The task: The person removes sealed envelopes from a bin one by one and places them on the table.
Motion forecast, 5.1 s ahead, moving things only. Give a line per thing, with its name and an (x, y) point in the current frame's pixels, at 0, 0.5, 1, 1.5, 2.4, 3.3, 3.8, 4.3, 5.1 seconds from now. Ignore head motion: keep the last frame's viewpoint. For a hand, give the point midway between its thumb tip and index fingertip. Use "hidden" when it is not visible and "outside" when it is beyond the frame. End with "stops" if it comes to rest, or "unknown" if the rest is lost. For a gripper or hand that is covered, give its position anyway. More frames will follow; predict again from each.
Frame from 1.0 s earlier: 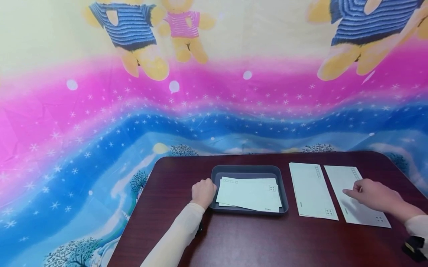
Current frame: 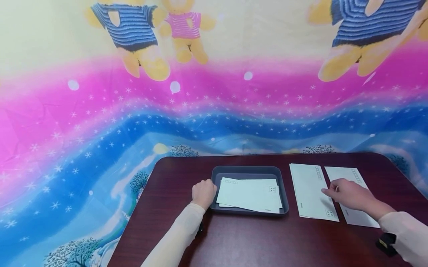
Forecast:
right hand: (330, 197) (322, 197) (311, 195) (303, 191) (288, 188) (274, 187) (268, 187) (260, 186) (264, 191)

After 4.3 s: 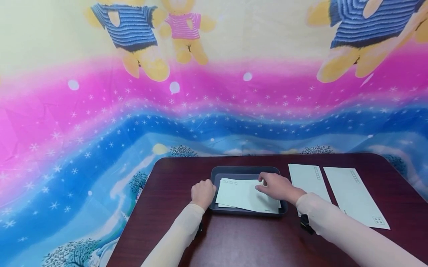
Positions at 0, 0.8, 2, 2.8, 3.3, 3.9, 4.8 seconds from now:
pale green envelope: (248, 194) (249, 195) (248, 192) (248, 193) (247, 191) (250, 186) (253, 183)
right hand: (260, 186) (263, 191) (263, 191) (266, 190) (264, 186) (266, 181) (271, 180)

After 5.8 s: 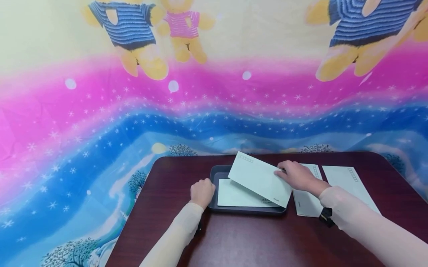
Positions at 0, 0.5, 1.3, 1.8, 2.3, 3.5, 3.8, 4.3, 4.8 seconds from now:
pale green envelope: (261, 179) (265, 177) (274, 174) (281, 174) (289, 174) (304, 176) (308, 178) (314, 177) (323, 178)
right hand: (279, 175) (282, 173) (292, 171) (300, 171) (308, 172) (325, 174) (330, 179) (337, 178) (347, 179)

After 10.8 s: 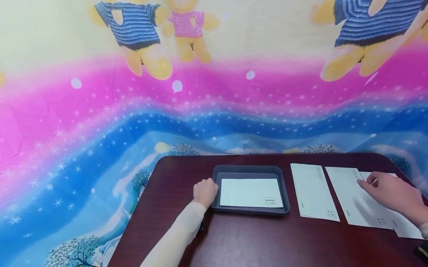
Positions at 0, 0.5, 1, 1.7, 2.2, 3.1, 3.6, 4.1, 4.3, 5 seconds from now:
right hand: (368, 186) (345, 184) (325, 186) (305, 187) (295, 186) (274, 184) (267, 185) (266, 186) (265, 186) (262, 190)

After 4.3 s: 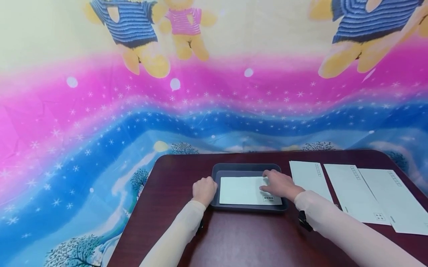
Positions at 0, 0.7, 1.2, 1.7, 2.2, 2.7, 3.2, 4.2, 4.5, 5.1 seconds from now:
pale green envelope with printed stamp box: (249, 191) (250, 190) (249, 190) (249, 190) (250, 190) (250, 190) (249, 192) (249, 189) (250, 187) (252, 182)
right hand: (264, 184) (261, 188) (261, 186) (261, 186) (261, 185) (261, 185) (263, 183) (263, 181) (264, 177) (267, 173)

